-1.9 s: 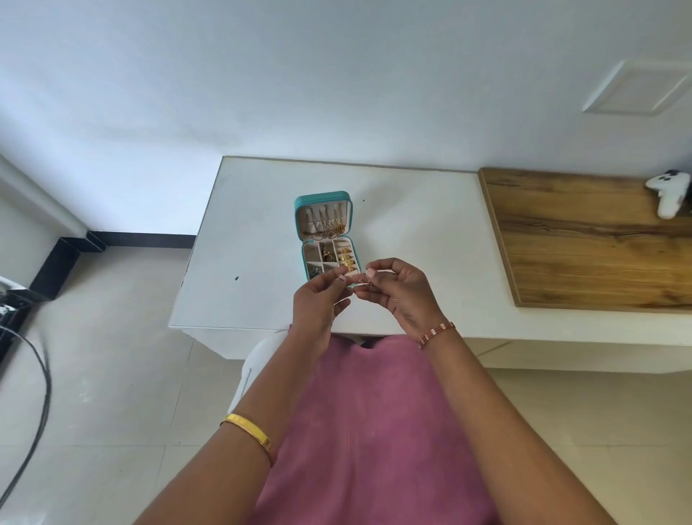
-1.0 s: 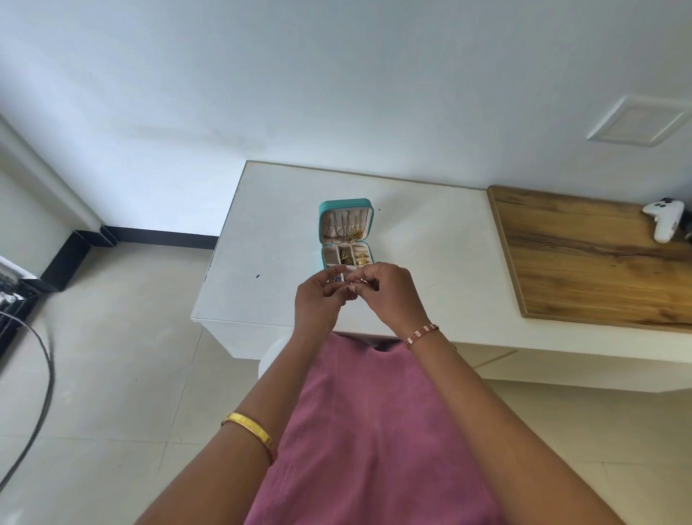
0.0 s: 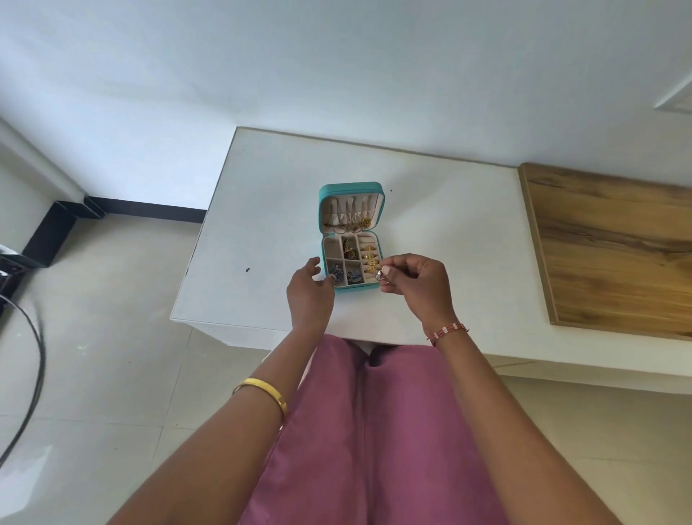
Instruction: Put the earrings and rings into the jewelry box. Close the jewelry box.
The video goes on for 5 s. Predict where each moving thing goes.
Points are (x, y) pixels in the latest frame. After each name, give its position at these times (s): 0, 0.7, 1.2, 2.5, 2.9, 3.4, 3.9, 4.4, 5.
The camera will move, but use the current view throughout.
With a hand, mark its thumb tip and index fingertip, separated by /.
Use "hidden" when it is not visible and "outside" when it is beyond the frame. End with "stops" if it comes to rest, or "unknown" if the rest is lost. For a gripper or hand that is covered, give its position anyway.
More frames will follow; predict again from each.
teal jewelry box: (351, 239) (384, 255) (384, 252) (384, 255) (384, 256) (386, 274) stops
small metal ring: (379, 275) (377, 274) (372, 261) hidden hidden hidden hidden hidden hidden
left hand: (328, 275)/(317, 258) (354, 296)/(355, 275) (352, 294)/(354, 278) (349, 306)/(352, 274) (361, 307)/(353, 275) (363, 308)/(357, 278) (362, 307)/(355, 280) (371, 306)/(351, 274) (351, 283)/(350, 281)
right hand: (388, 270)/(380, 264) (386, 271)/(379, 266) (379, 258)/(365, 253) (411, 197)/(409, 194) (410, 203)/(408, 199) (410, 256)/(411, 238) (398, 300)/(406, 279) (398, 306)/(401, 289) (388, 277)/(415, 251)

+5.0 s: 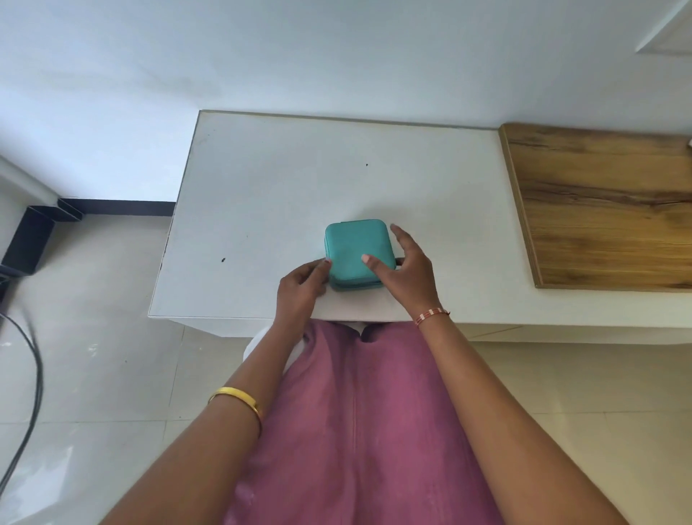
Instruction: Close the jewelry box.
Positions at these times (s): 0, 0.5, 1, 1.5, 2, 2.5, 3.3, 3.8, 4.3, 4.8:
teal jewelry box: (360, 254) (357, 254) (356, 254) (353, 257) (352, 256) (354, 257) (356, 254) (340, 268) (332, 269) (322, 270)
left hand: (328, 265)/(328, 262) (316, 240)/(332, 217) (315, 234)/(326, 232) (299, 247)/(313, 241) (305, 294)/(320, 288) (339, 296)/(335, 311) (315, 279)/(322, 293) (320, 270)/(322, 281) (299, 258)/(320, 269) (312, 270)/(317, 272)
right hand: (365, 255)/(392, 226) (355, 264)/(385, 223) (356, 264)/(385, 223) (353, 267)/(380, 224) (353, 267)/(380, 225) (373, 262)/(409, 243) (347, 292)/(347, 307) (341, 292)/(342, 306) (348, 282)/(352, 303) (342, 297)/(344, 311)

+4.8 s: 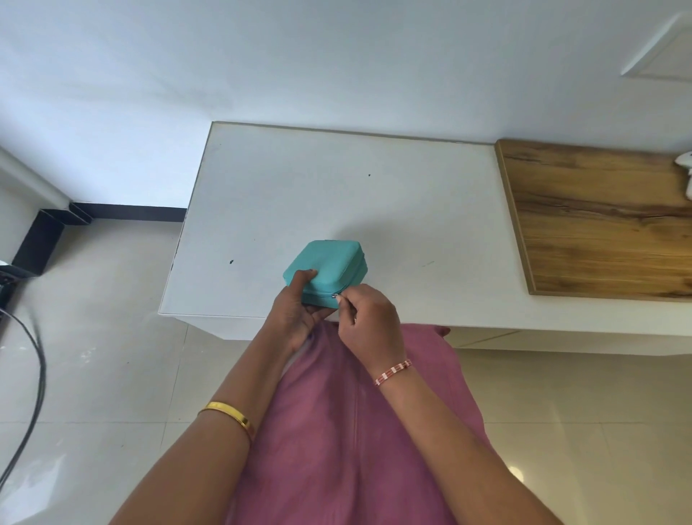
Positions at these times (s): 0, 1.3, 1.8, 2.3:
teal jewelry box: (327, 272) (330, 267) (335, 265) (305, 228)
left hand: (317, 271)/(321, 274) (317, 271)/(317, 262) (315, 280)/(299, 257) (287, 245)/(275, 225)
right hand: (345, 297)/(347, 310) (346, 263)/(356, 257) (349, 281)/(358, 262) (319, 244)/(323, 235)

